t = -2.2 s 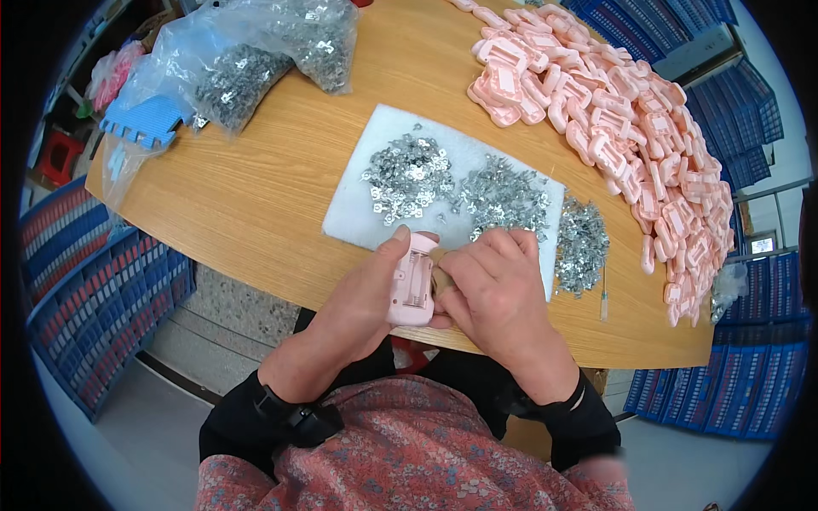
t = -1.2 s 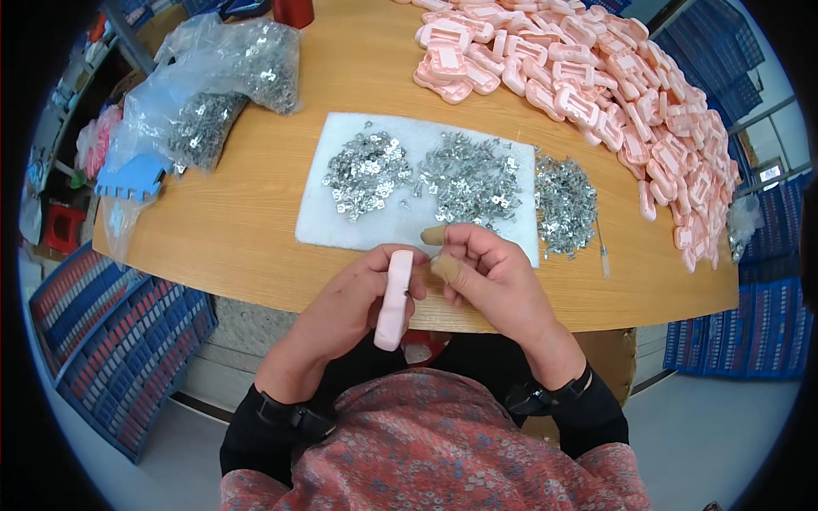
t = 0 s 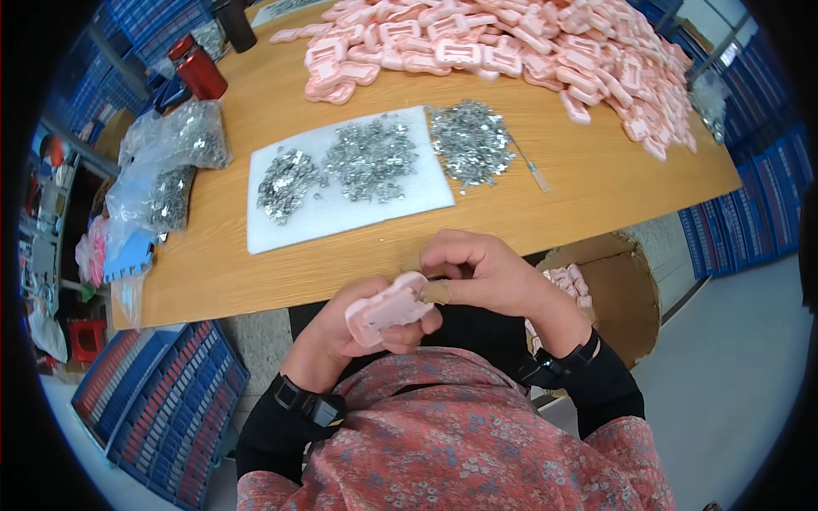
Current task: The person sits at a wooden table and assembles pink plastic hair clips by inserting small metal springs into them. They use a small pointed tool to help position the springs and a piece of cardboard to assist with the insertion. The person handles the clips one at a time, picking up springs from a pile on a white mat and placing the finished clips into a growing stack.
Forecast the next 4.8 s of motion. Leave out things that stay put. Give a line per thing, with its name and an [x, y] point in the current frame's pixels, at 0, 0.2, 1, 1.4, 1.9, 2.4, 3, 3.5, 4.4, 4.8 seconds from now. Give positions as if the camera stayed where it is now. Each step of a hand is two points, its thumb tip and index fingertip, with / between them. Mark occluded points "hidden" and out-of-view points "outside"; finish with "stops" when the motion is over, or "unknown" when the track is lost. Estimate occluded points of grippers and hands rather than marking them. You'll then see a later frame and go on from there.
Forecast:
pink plastic casing: [390, 309] [472, 327] hidden hidden hidden hidden hidden hidden hidden hidden
pink plastic casing: [325, 72] [325, 72] [331, 67] [301, 97] [350, 281] [364, 257] [393, 208] [387, 229] [395, 245] [407, 257]
small metal spring contact: hidden hidden hidden hidden hidden [471, 168] [424, 214] [406, 205] [401, 221] hidden
left hand: [388, 278]/[435, 301] [478, 302]/[499, 321] [345, 78]/[319, 56] [281, 85]/[315, 77] [322, 257]/[368, 236] [367, 234]/[388, 221] [420, 217]/[410, 182] [359, 190]/[406, 191] [372, 202]/[420, 206] [389, 244]/[404, 217]
right hand: [428, 290]/[423, 271] [503, 309]/[495, 293] [592, 245]/[595, 227] [478, 202]/[480, 190] [472, 185]/[469, 175] [478, 170]/[477, 164] [433, 211]/[436, 208] [423, 212]/[420, 197] [411, 215]/[408, 202] [411, 221]/[411, 225]

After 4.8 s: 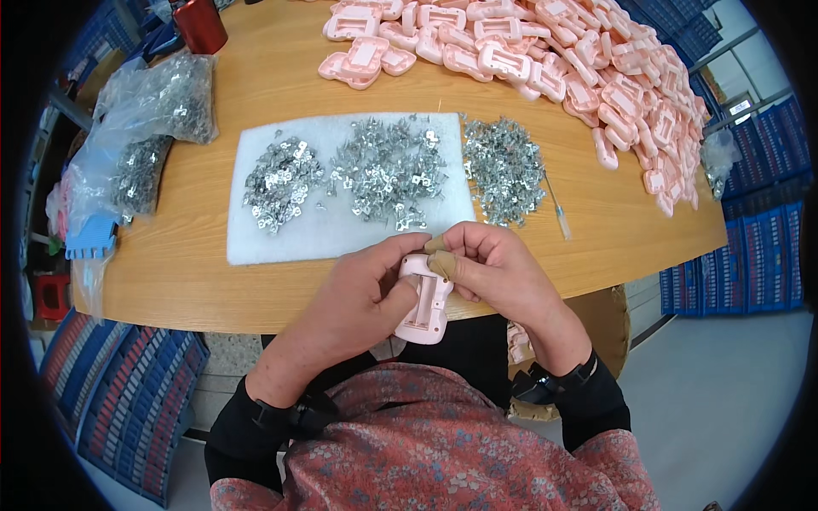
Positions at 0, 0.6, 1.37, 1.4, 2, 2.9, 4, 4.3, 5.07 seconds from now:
pink plastic casing: [423, 299] [378, 286] [391, 283] [391, 283] [284, 273] [300, 252] [302, 249] [309, 272] [316, 275]
small metal spring contact: hidden hidden hidden hidden [317, 204] [344, 292] [346, 277] [347, 273] hidden
left hand: [404, 280]/[423, 248] [386, 251]/[425, 252] [370, 270]/[382, 240] [368, 271]/[379, 240] [252, 248]/[296, 221] [249, 234]/[312, 189] [280, 236]/[291, 196] [280, 247]/[330, 218] [295, 253]/[344, 232]
right hand: [435, 260]/[431, 260] [427, 273]/[423, 241] [414, 325]/[431, 276] [414, 326]/[428, 278] [345, 214]/[336, 204] [349, 294]/[342, 290] [361, 321]/[343, 308] [358, 277]/[342, 254] [353, 261]/[355, 247]

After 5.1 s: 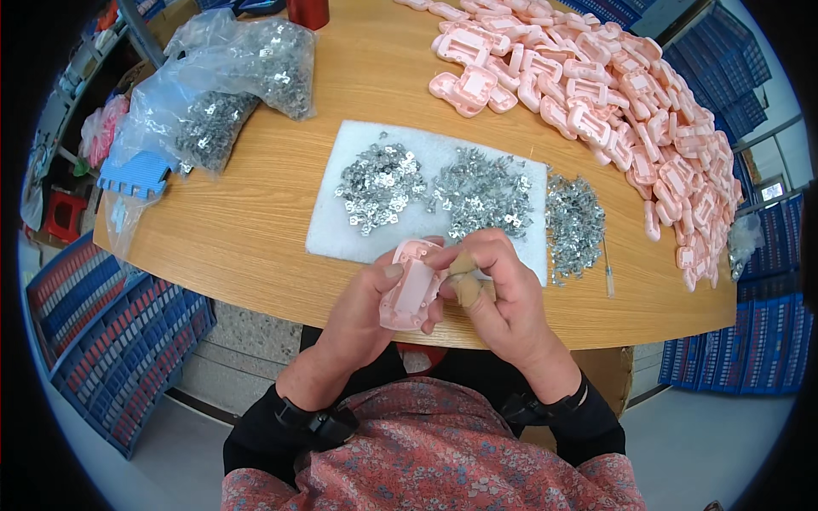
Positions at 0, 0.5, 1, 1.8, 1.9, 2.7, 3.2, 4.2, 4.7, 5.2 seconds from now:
pink plastic casing: [412, 285] [417, 276] [422, 271] [440, 272] [440, 272] [450, 283] [454, 286] [432, 273] [428, 271] [445, 286]
left hand: [398, 259]/[440, 249] [409, 261]/[425, 252] [418, 269]/[432, 249] [422, 289]/[440, 251] [422, 290]/[440, 251] [438, 308]/[454, 270] [437, 313]/[461, 275] [435, 274]/[440, 250] [424, 272]/[434, 252] [446, 284]/[454, 260]
right hand: [454, 280]/[458, 268] [469, 265]/[470, 256] [473, 267]/[477, 260] [485, 267]/[472, 267] [486, 267]/[472, 267] [495, 262]/[483, 260] [502, 264]/[489, 260] [476, 297]/[476, 280] [461, 323]/[461, 317] [492, 293]/[486, 281]

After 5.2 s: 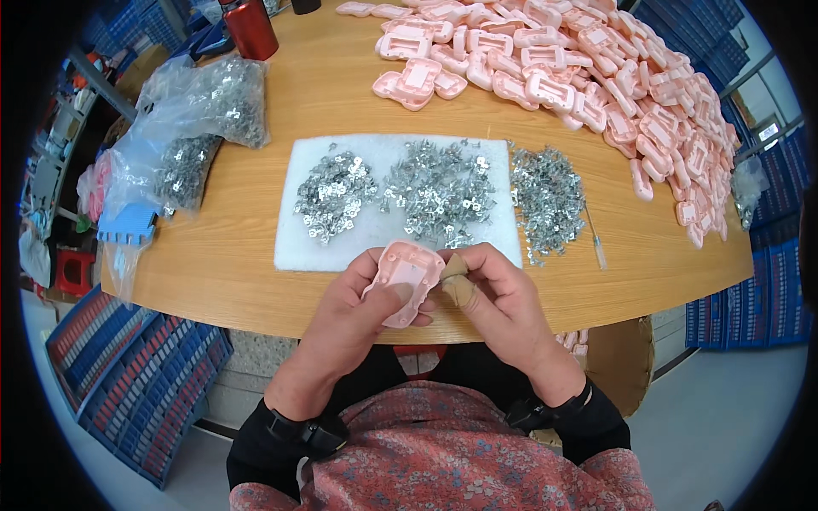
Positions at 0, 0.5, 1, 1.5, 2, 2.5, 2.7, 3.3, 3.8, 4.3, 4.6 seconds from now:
pink plastic casing: [403, 284] [404, 273] [454, 295] [444, 287] [432, 289] [433, 290] [432, 288] [441, 290] stops
small screwdriver with clear handle: [594, 236] [594, 236] [594, 236] [594, 236] [585, 247] [591, 233] [595, 241] [549, 288] [474, 284] stops
left hand: [402, 282]/[412, 257] [409, 294]/[407, 241] [463, 302]/[456, 239] [438, 281]/[442, 245] [430, 279]/[438, 245] [432, 278]/[440, 247] [434, 279]/[440, 244] [438, 283]/[444, 247] [443, 281]/[444, 248] stops
right hand: [451, 285]/[445, 273] [484, 269]/[478, 250] [493, 274]/[480, 247] [589, 233]/[593, 224] [593, 238]/[601, 240] [592, 244]/[603, 238] [595, 248]/[606, 241] [552, 289]/[538, 271] [497, 321]/[483, 292] stops

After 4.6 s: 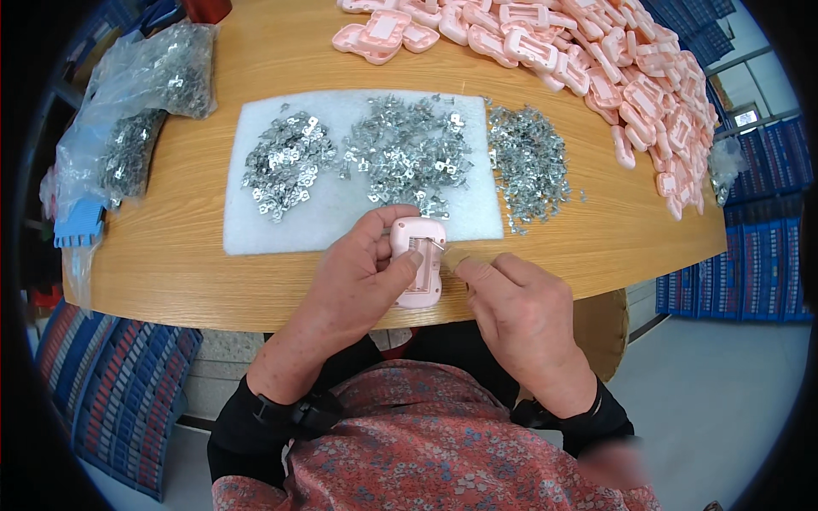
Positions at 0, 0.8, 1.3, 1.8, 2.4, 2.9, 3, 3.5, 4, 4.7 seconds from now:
pink plastic casing: [417, 262] [416, 262] [415, 262] [399, 267] [354, 271] [350, 284] stops
small screwdriver with clear handle: [454, 258] [451, 269] [451, 260] [468, 273] [422, 261] [406, 266] [405, 267] [402, 270] [412, 272] [409, 277]
left hand: [417, 255]/[416, 216] [416, 254]/[416, 219] [414, 255]/[415, 218] [383, 243]/[403, 218] [342, 228]/[393, 211] [338, 235]/[396, 225] [343, 234]/[394, 230] stops
right hand: [480, 294]/[466, 270] [477, 290]/[461, 267] [469, 286]/[457, 267] [476, 286]/[468, 264] [442, 286]/[415, 242] [427, 289]/[395, 250] [427, 289]/[395, 252] [403, 309]/[388, 257] [420, 299]/[395, 257] [428, 302]/[395, 271]

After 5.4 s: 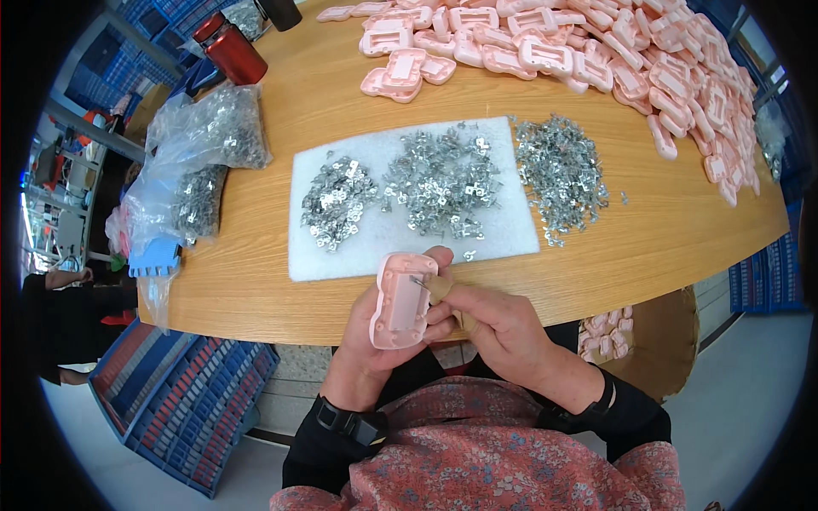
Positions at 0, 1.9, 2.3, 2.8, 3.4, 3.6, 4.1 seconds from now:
pink plastic casing: [403, 301] [458, 278] [451, 278] [412, 293] [400, 310] [396, 309] [408, 299]
small screwdriver with clear handle: [444, 295] [646, 203] [629, 209] [622, 211] stops
small metal spring contact: [469, 254] hidden hidden hidden [460, 249] [474, 252] [454, 274]
left hand: [390, 266]/[438, 256] [463, 277]/[474, 257] [436, 254]/[465, 242] [384, 259]/[429, 238] [390, 281]/[415, 258] [388, 280]/[416, 259] [423, 289]/[430, 245]
right hand: [468, 315]/[434, 287] [644, 200]/[646, 201] [623, 195]/[629, 199] [639, 197]/[640, 183] [478, 264]/[471, 250] [485, 263]/[479, 250] [458, 282]/[448, 271]

